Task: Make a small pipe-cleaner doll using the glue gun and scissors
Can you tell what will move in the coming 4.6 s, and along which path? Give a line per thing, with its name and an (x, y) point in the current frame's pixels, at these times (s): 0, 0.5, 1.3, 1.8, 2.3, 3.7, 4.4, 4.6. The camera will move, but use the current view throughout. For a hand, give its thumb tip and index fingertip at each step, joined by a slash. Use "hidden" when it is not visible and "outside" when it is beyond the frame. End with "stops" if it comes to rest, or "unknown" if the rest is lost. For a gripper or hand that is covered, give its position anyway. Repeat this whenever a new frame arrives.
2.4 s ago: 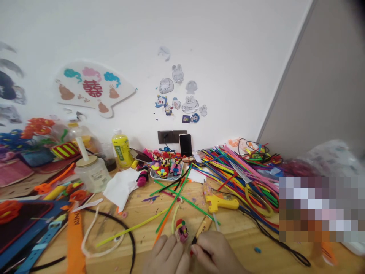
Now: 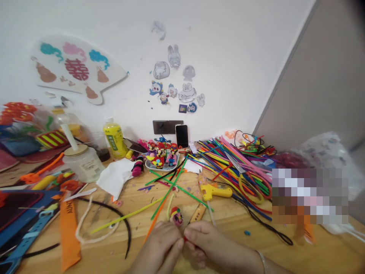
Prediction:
small red pipe-cleaner piece: (185, 239) (185, 235) (183, 231) (184, 229) (189, 255) (187, 238) (182, 229) (184, 231)
left hand: (187, 241)/(189, 254) (179, 236)/(188, 236) (177, 233)/(184, 234) (179, 232)/(181, 239) (185, 253)/(190, 258) (187, 239)/(186, 249) (181, 233)/(183, 237) (181, 236)/(186, 238)
right hand: (185, 231)/(193, 249) (187, 226)/(196, 244) (185, 233)/(186, 242) (185, 233)/(185, 241) (193, 259)/(206, 261) (188, 242)/(192, 251) (187, 229)/(186, 237) (188, 231)/(194, 240)

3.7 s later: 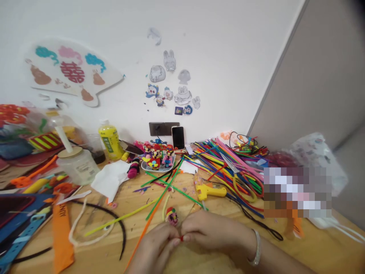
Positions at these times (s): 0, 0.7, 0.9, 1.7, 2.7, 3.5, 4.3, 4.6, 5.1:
small red pipe-cleaner piece: (181, 238) (177, 229) (178, 231) (174, 228) (178, 230) (175, 227) (176, 228) (170, 225) hidden
orange lighter with black tip: (192, 216) (192, 216) (192, 216) (192, 216) (192, 216) (192, 216) (192, 216) (192, 216) (189, 228)
left hand: (181, 239)/(180, 249) (174, 232)/(177, 237) (174, 236)/(180, 237) (171, 231)/(176, 235) (170, 238)/(177, 234) (172, 239)/(177, 237) (167, 230)/(172, 228) (163, 229)/(170, 227) (158, 227)/(165, 222)
right hand: (183, 242)/(186, 251) (181, 229)/(180, 237) (182, 231)/(188, 239) (179, 222)/(182, 238) (178, 231)/(184, 241) (176, 228)/(184, 242) (179, 223)/(181, 238) (187, 210)/(187, 221) (195, 235)/(188, 221)

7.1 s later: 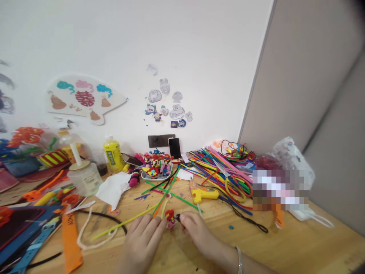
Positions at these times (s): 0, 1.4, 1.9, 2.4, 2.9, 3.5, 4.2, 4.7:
small red pipe-cleaner piece: (171, 217) (170, 217) (173, 217) (173, 225) (174, 229) (176, 224) (173, 218) (171, 215)
orange lighter with black tip: (179, 218) (186, 215) (186, 216) (183, 226) (184, 223) (186, 214) (187, 212) (179, 218)
left hand: (159, 229)/(166, 221) (163, 229)/(168, 224) (166, 229)/(171, 226) (169, 228)/(174, 229) (170, 228)/(172, 234) (172, 226)/(172, 234) (172, 221)/(172, 229) (168, 220)/(169, 229)
right hand: (182, 215)/(186, 229) (173, 221)/(176, 223) (171, 222)/(175, 223) (179, 231)/(176, 233) (178, 231)/(180, 231) (179, 221)/(180, 220) (178, 216)/(181, 218) (179, 218)/(181, 231)

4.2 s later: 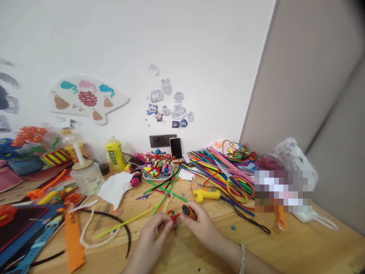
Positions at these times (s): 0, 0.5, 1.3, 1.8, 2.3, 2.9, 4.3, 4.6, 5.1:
small red pipe-cleaner piece: (175, 218) (173, 215) (173, 215) (174, 215) (174, 216) (175, 219) (176, 226) (176, 226) (165, 214)
orange lighter with black tip: (189, 212) (181, 218) (180, 218) (180, 217) (178, 218) (192, 213) (185, 226) (186, 223) (184, 231)
left hand: (174, 221)/(174, 229) (171, 220)/(171, 228) (171, 220)/(172, 229) (172, 221)/(172, 229) (171, 221)/(172, 229) (174, 222)/(174, 231) (174, 226)/(178, 229) (176, 227)/(179, 229) (165, 215)/(168, 209)
right hand: (181, 216)/(183, 218) (181, 218)/(183, 231) (183, 218)/(187, 230) (182, 217)/(186, 230) (179, 217)/(184, 231) (177, 216)/(181, 217) (183, 228)/(175, 225) (180, 227)/(174, 227) (192, 231)/(181, 228)

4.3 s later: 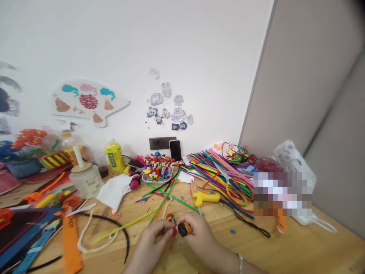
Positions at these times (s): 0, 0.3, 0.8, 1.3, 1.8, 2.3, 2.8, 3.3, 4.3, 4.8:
small red pipe-cleaner piece: (175, 230) (175, 230) (164, 217) (174, 227) (181, 215) (183, 215) (181, 217) (179, 220) (182, 235) (182, 234)
small multicolored pipe-cleaner doll: (171, 218) (171, 218) (171, 218) (171, 218) (174, 225) (179, 226) (182, 228) (182, 229) (179, 223) hidden
orange lighter with black tip: (185, 229) (185, 226) (183, 235) (178, 213) stops
left hand: (173, 230)/(177, 233) (175, 231)/(178, 233) (164, 218)/(167, 212) (174, 224)/(171, 230) (171, 223)/(170, 216) (173, 228)/(176, 214) (175, 231)/(178, 218) (174, 232)/(177, 218) (176, 229)/(174, 215) unknown
right hand: (182, 231)/(174, 229) (179, 231)/(173, 231) (191, 234)/(181, 232) (178, 231)/(175, 229) (185, 215)/(184, 218) (187, 214)/(185, 218) (186, 216)/(184, 220) (184, 218)/(182, 222) (185, 233)/(182, 231) (206, 196)/(199, 188)

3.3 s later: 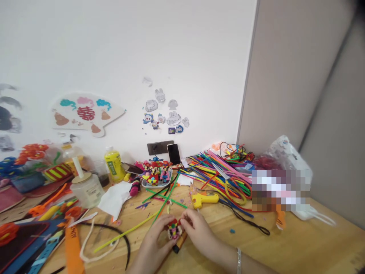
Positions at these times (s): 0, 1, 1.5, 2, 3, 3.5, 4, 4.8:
small red pipe-cleaner piece: (179, 223) (181, 237) stops
small multicolored pipe-cleaner doll: (174, 231) (170, 227) hidden hidden (163, 226) (164, 228) (164, 228) (161, 223)
yellow hot glue gun: (203, 199) (203, 199) (196, 198) (196, 204) (193, 213) (193, 213) (194, 214) (201, 200)
right hand: (183, 221)/(181, 224) (185, 235)/(181, 234) (205, 197)/(198, 190) (194, 208)/(193, 206) (192, 217)/(195, 219) (192, 218)/(197, 220) (192, 219)/(196, 221) (200, 201)/(199, 195)

